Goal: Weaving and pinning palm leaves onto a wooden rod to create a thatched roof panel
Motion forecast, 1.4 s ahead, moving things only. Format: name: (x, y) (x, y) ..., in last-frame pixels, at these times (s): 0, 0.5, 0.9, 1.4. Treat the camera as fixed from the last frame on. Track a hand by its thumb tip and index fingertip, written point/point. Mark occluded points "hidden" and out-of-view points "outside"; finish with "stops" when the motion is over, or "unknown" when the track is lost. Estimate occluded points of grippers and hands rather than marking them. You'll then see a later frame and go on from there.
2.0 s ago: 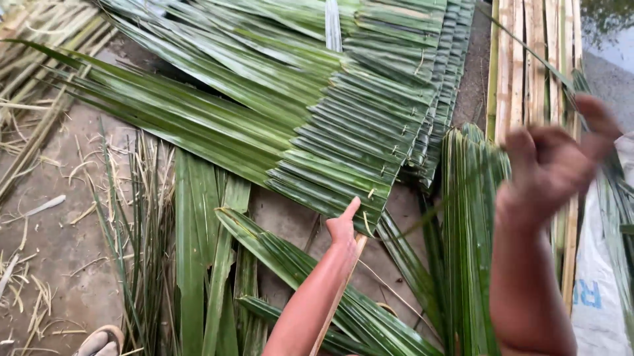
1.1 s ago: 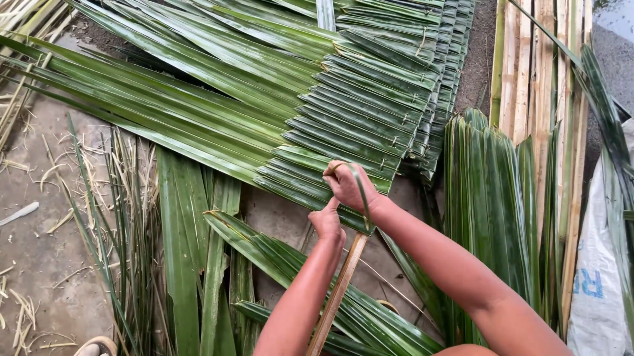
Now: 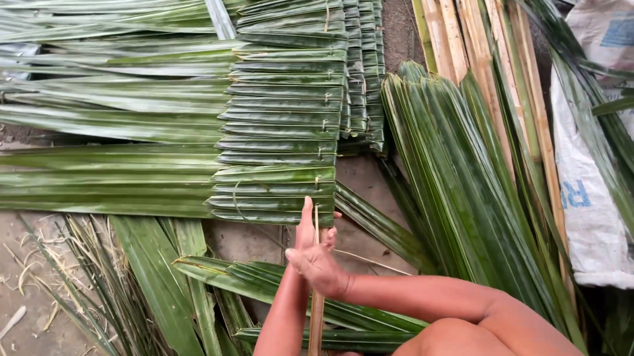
palm thatch panel on a wooden rod: (272, 129) (285, 127) (240, 164) (240, 164)
left hand: (302, 199)/(338, 214) (305, 200)/(338, 214) (242, 280)/(259, 268) (284, 304)/(278, 296)
right hand: (291, 252)/(308, 278) (295, 252)/(312, 277) (421, 262)/(414, 250) outside

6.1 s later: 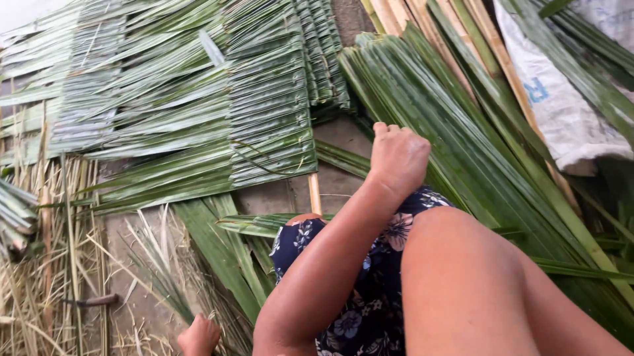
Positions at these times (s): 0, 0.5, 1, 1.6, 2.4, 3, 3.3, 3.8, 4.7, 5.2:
long green palm leaf: hidden hidden hidden hidden hidden hidden (533, 182) (545, 166) (628, 162) (570, 191)
left hand: (412, 148)/(410, 150) (419, 156)/(409, 149) (413, 167)/(400, 159) (406, 173)/(389, 163) (399, 172)/(383, 160) (396, 170)/(381, 160) (397, 170)/(381, 158) (399, 163)/(382, 151) (357, 100)/(341, 85) (351, 95)/(350, 80)

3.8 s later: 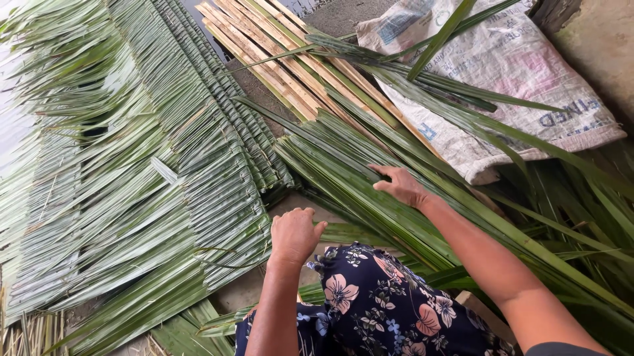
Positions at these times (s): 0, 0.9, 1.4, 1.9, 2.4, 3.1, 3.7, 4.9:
long green palm leaf: (436, 193) (478, 176) (462, 206) (462, 206) (462, 206) (462, 206) (462, 206) (450, 221)
pair of green palm leaves: hidden hidden hidden hidden (434, 149) (418, 143) (426, 163) (404, 236)
left hand: (326, 224)/(312, 218) (270, 186)/(259, 178) (263, 185)/(262, 173) (265, 184)/(262, 174) (269, 186)/(270, 174) (278, 182)/(281, 170) stops
right hand: (375, 185)/(367, 167) (402, 178)/(394, 136) (395, 309)/(361, 292) outside/(313, 344) (390, 196)/(397, 163) (429, 142)/(426, 147) (422, 149)/(425, 158) (390, 210)/(397, 187)

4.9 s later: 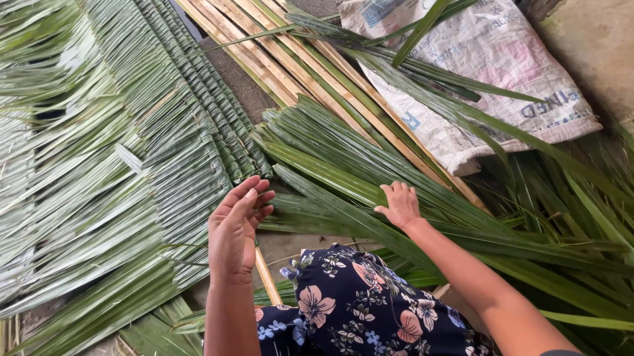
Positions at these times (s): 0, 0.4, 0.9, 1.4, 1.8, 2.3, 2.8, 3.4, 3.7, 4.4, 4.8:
long green palm leaf: (436, 222) (437, 220) (447, 180) (341, 147) stops
pair of green palm leaves: (391, 237) (391, 237) (391, 237) (397, 223) (372, 197) (319, 196) (300, 192) (300, 193) (299, 192) (241, 282) (315, 255)
left hand: (253, 193)/(256, 180) (251, 192)/(256, 178) (249, 194)/(252, 181) (247, 192)/(251, 179) (257, 186)/(248, 178) (239, 173)/(240, 171) (243, 174)/(243, 171) (250, 176)/(247, 177) (250, 177)/(245, 175) outside/(172, 355) (261, 291)/(265, 304)
right hand: (376, 209)/(383, 185) (385, 183)/(389, 179) (389, 158)/(396, 142) (356, 212)/(356, 193) (344, 183)/(346, 169) (318, 187)/(319, 178) (315, 195)/(313, 187) (315, 196)/(311, 189) (315, 195)/(311, 188) (231, 294)/(226, 286) (297, 263)/(296, 260)

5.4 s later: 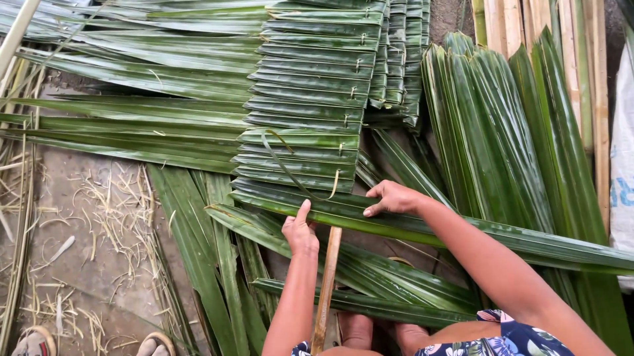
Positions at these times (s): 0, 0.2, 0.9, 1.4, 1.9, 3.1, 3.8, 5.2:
palm thatch panel on a wooden rod: (302, 99) (302, 99) (297, 107) (294, 105) (284, 103) (300, 99) (303, 101) (317, 91)
pair of green palm leaves: (386, 220) (383, 218) (387, 220) (386, 217) (383, 212) (393, 215) (377, 214) (279, 192)
left hand: (307, 201)/(301, 211) (314, 201)/(311, 209) (338, 203)/(325, 200) (334, 203)/(323, 201) (338, 200)/(327, 200) (333, 199)/(321, 196) (331, 196)/(326, 203) (230, 210)/(251, 192)
right hand: (367, 215)/(366, 209) (368, 216)/(369, 211) (372, 217)/(375, 213) (371, 209)/(371, 191) (370, 235)/(366, 227) (363, 221)/(373, 203) (335, 200)/(340, 202) (347, 195)/(348, 194)

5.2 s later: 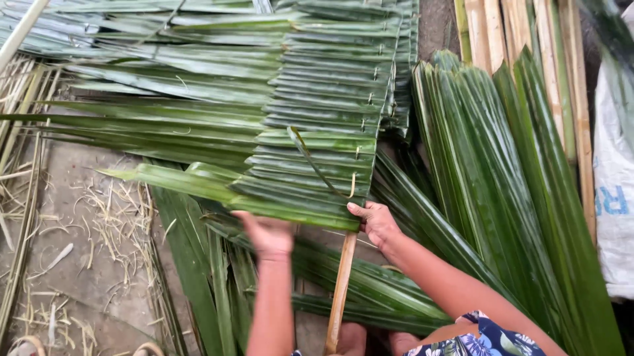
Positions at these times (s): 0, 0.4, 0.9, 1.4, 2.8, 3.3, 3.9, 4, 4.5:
pair of green palm leaves: (282, 203) (265, 202) stops
left hand: (234, 220)/(255, 203) (133, 201)/(138, 188) (333, 204)/(327, 206) (334, 198)/(327, 204) (330, 201)/(322, 201) (333, 201)/(325, 203) (332, 198)/(322, 203) (332, 198)/(322, 205) (328, 196)/(323, 208)
right hand: (349, 206)/(350, 206) (347, 210)/(348, 210) (342, 204)/(345, 205) (344, 206)/(346, 205) (346, 206)/(347, 204) (350, 199)/(350, 198) (366, 195)/(358, 196) (366, 199)/(359, 203) (356, 217)/(352, 222)

